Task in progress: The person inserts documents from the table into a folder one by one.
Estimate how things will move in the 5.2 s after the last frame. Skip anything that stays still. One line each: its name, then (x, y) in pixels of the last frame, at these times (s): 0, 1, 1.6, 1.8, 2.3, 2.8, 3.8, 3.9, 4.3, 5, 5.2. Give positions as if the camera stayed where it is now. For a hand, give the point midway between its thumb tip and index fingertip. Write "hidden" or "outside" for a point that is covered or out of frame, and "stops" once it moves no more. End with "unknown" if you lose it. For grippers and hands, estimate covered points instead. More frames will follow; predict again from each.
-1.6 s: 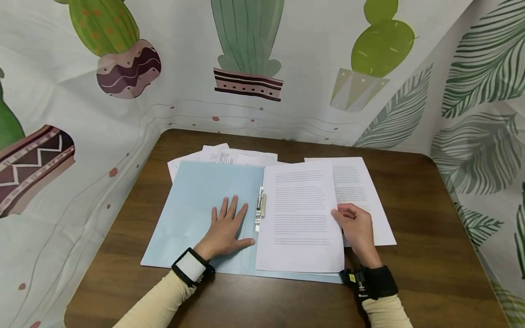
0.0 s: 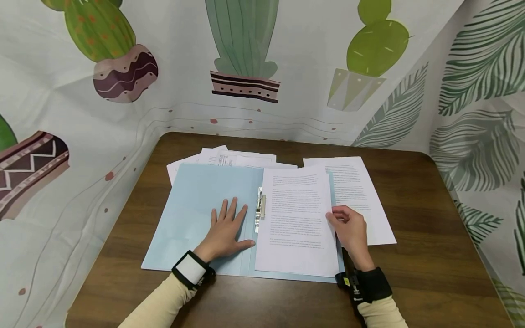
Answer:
right hand: (324, 212) (325, 213) (328, 215) (327, 215) (324, 216) (317, 220) (315, 222) (315, 222) (316, 220) (341, 197) (353, 191)

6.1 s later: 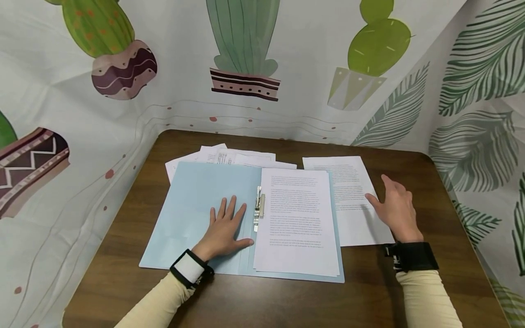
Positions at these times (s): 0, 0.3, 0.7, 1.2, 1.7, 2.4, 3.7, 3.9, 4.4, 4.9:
white sheet with shorter text: (349, 199) (349, 199) (349, 199) (349, 199) (349, 198) (350, 198) (352, 199) (353, 199) (361, 195) (382, 184)
right hand: (372, 186) (371, 189) (368, 191) (364, 195) (363, 196) (364, 192) (376, 195) (377, 195) (388, 188) (417, 176)

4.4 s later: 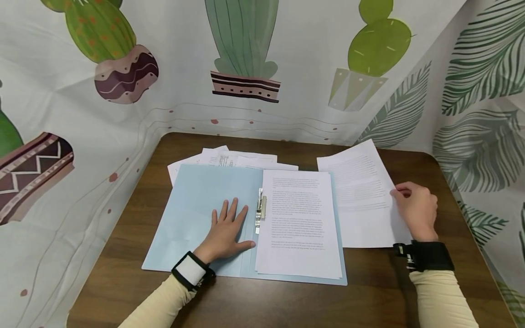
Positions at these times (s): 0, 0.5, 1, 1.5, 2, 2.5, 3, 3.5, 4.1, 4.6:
white sheet with shorter text: (363, 196) (383, 184) (397, 174) (377, 183) (342, 199) (319, 214) (308, 216) (305, 218) (303, 218) (300, 219)
right hand: (391, 189) (420, 177) (442, 178) (415, 187) (375, 198) (350, 211) (340, 213) (337, 215) (333, 215) (330, 215)

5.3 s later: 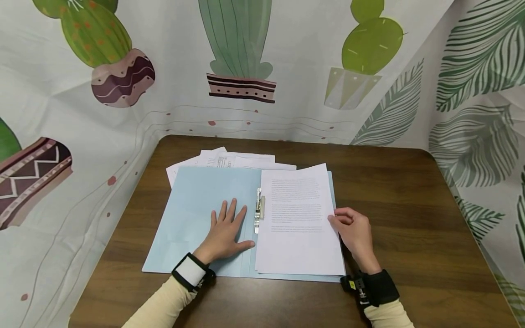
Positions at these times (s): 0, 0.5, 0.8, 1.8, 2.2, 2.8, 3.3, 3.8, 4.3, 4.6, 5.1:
right hand: (327, 215) (326, 216) (327, 214) (325, 216) (322, 221) (304, 240) (305, 241) unknown

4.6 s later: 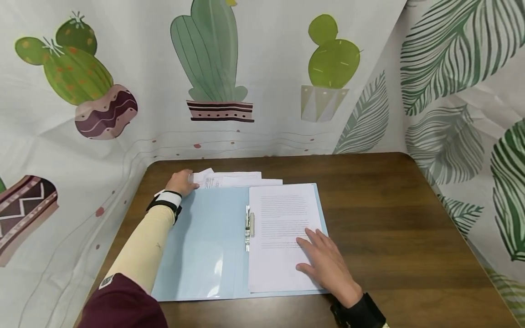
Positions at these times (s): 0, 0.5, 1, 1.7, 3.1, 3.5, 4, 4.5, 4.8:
printed sheet with red marks: (195, 177) (195, 177) (197, 176) (198, 174) (196, 161) (187, 151) (201, 149) (244, 168) (265, 187)
left hand: (191, 178) (192, 176) (189, 169) (186, 169) (171, 137) (155, 121) (158, 112) (192, 128) (211, 141)

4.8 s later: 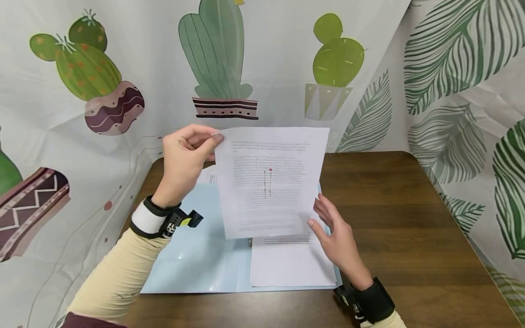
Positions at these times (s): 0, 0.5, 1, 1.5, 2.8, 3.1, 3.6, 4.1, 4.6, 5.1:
printed sheet with red marks: (270, 182) (279, 201) (281, 205) (290, 205) (297, 221) (296, 223) (291, 227) (290, 229) stops
left hand: (218, 137) (233, 151) (235, 154) (234, 164) (240, 228) (239, 231) stops
right hand: (310, 208) (310, 219) (312, 221) (320, 220) (325, 226) (324, 227) (320, 229) (317, 229) stops

